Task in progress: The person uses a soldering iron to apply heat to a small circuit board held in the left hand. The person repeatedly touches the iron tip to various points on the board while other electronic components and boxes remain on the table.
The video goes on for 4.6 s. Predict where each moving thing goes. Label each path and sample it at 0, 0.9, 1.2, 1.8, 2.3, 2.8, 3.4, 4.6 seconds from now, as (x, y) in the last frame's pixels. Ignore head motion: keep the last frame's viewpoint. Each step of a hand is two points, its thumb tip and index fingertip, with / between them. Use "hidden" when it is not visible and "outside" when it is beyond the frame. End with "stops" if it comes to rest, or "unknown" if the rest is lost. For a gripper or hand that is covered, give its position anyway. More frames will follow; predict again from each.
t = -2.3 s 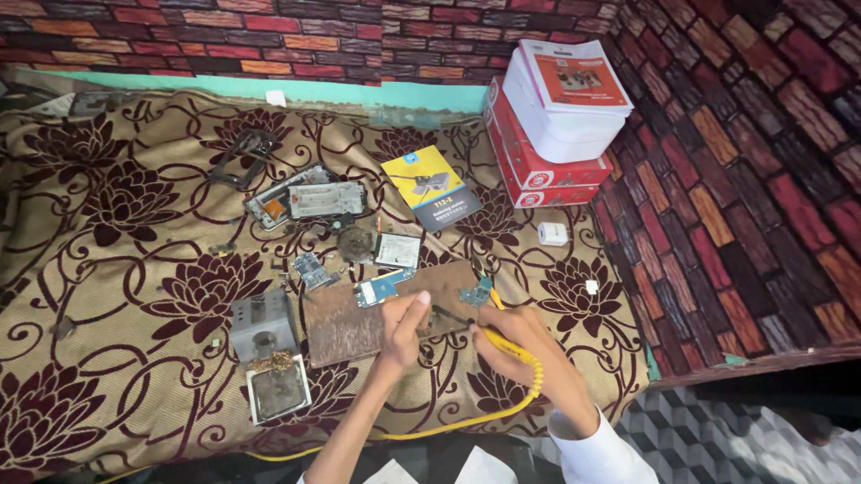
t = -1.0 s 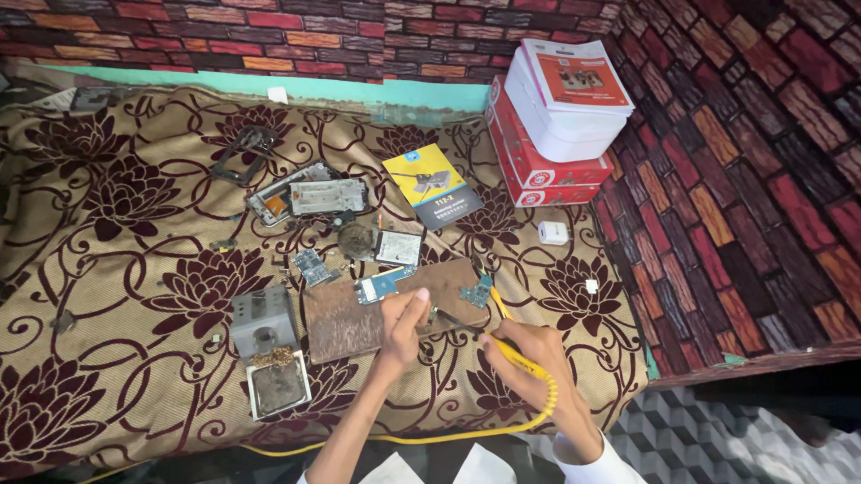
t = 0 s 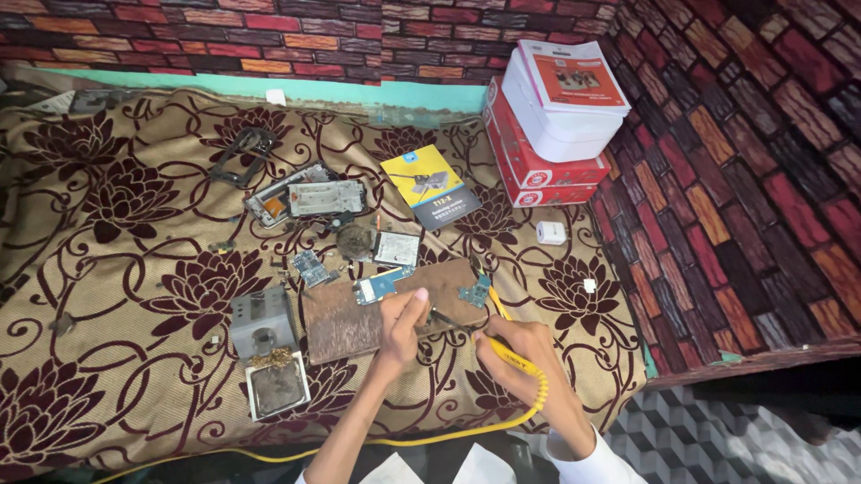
yellow soldering iron: (498, 347) (495, 352) (498, 344) (492, 338) (505, 328) (501, 338) (501, 355) (509, 333)
right hand: (478, 338)/(490, 347) (477, 342)/(489, 349) (478, 335)/(493, 346) (471, 331)/(481, 314) (486, 317)/(498, 328) (482, 331)/(493, 335) (481, 345)/(496, 353) (494, 324)/(506, 333)

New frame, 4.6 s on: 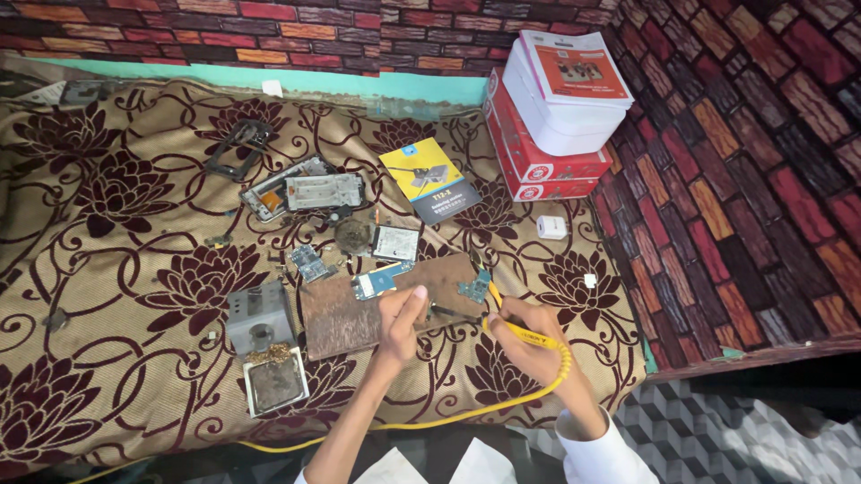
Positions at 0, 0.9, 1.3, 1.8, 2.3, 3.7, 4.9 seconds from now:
yellow soldering iron: (509, 328) (503, 350) (501, 350) (498, 350) (500, 353) (495, 354) (490, 342)
left hand: (416, 290)/(411, 321) (412, 294)/(406, 325) (379, 276)/(379, 306) (384, 273)/(381, 303) (410, 300)/(407, 296) (411, 311)/(409, 306) (391, 289)/(401, 318)
right hand: (493, 319)/(506, 328) (490, 343)/(503, 354) (487, 342)/(498, 352) (484, 343)/(496, 351) (486, 345)/(497, 353) (482, 345)/(491, 354) (473, 343)/(487, 345)

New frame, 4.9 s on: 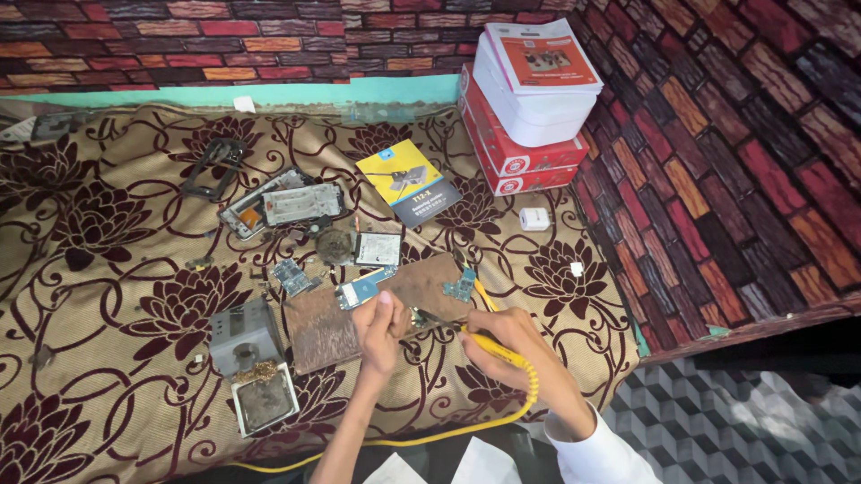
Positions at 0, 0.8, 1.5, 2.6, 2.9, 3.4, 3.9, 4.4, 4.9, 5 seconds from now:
yellow soldering iron: (479, 340) (483, 336) (485, 334) (481, 341) (479, 345) (477, 346) (495, 333) (505, 337) (494, 346) (492, 347)
right hand: (462, 342)/(477, 343) (467, 338)/(475, 327) (468, 336)/(479, 337) (470, 346)/(481, 351) (466, 350)/(479, 354) (463, 354)/(477, 353) (478, 335)/(489, 330) (494, 339)/(503, 332) (482, 346)/(495, 349) (480, 347)/(492, 353)

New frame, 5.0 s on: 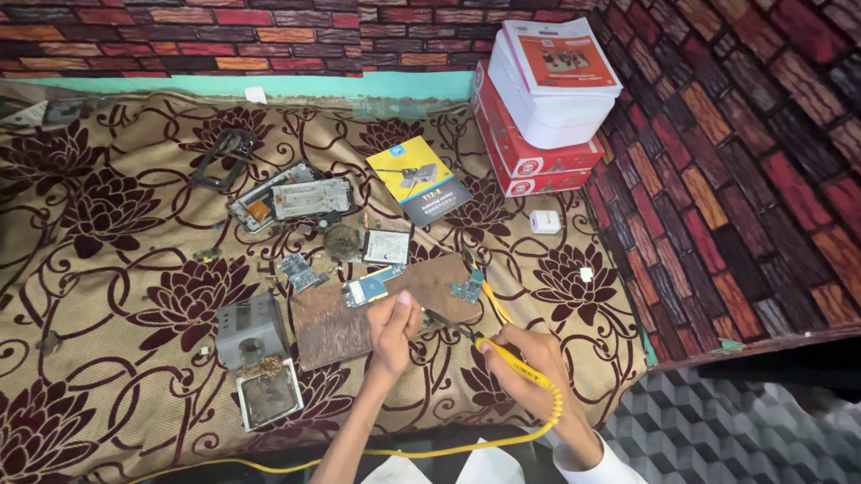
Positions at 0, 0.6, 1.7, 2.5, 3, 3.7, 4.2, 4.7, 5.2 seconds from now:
yellow soldering iron: (498, 350) (497, 349) (487, 348) (485, 349) (499, 341) (488, 347) (487, 348) (493, 336) (480, 348)
right hand: (485, 349)/(497, 355) (481, 345)/(494, 353) (475, 354)/(484, 355) (472, 354)/(484, 354) (484, 339)/(498, 346) (477, 351)/(490, 356) (475, 351)/(487, 357) (470, 334)/(486, 338) (475, 358)/(483, 337)

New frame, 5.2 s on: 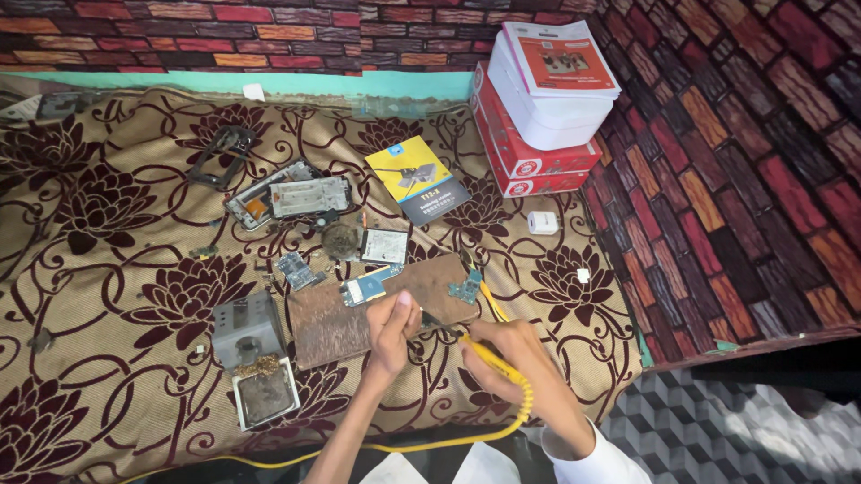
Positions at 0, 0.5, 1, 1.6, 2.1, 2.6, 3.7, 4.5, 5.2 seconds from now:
yellow soldering iron: (478, 348) (495, 339) (495, 344) (499, 340) (488, 346) (492, 343) (484, 349) (428, 264) (419, 248)
left hand: (401, 294)/(406, 325) (402, 293)/(409, 323) (402, 293)/(409, 323) (403, 293)/(410, 323) (402, 295)/(409, 325) (404, 295)/(409, 325) (403, 296)/(410, 326) (420, 300)/(421, 332) (418, 296)/(422, 326)
right hand: (473, 358)/(481, 337) (477, 335)/(491, 342) (479, 336)/(493, 346) (482, 330)/(495, 342) (474, 350)/(485, 353) (473, 337)/(491, 348) (471, 353)/(482, 358) (408, 263)/(427, 268) (398, 244)/(413, 247)

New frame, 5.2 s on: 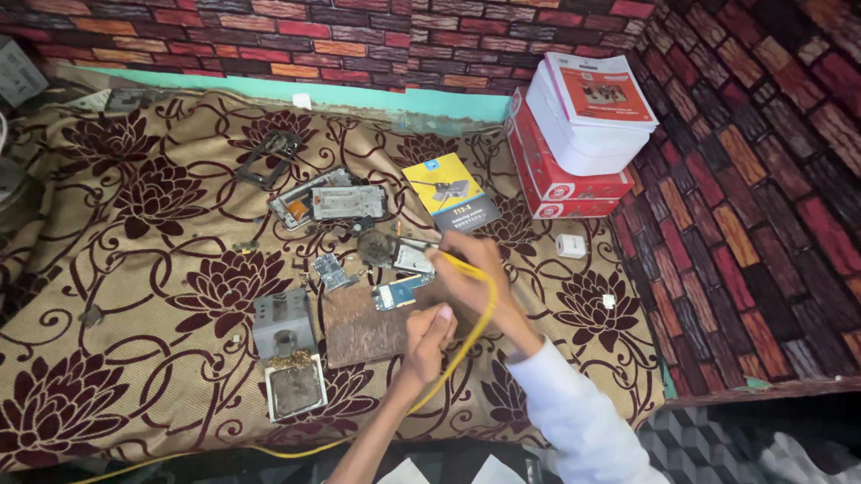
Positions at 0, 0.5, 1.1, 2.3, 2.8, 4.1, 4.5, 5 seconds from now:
yellow soldering iron: (449, 259) (525, 363) (517, 369) (507, 375) (505, 373) (498, 386) stops
right hand: (429, 254)/(442, 259) (509, 356)/(521, 367) (502, 362)/(514, 375) (496, 369)/(513, 386) (495, 377)/(507, 377) (491, 393)/(498, 386) (493, 391)/(497, 381) (493, 396)/(496, 376)

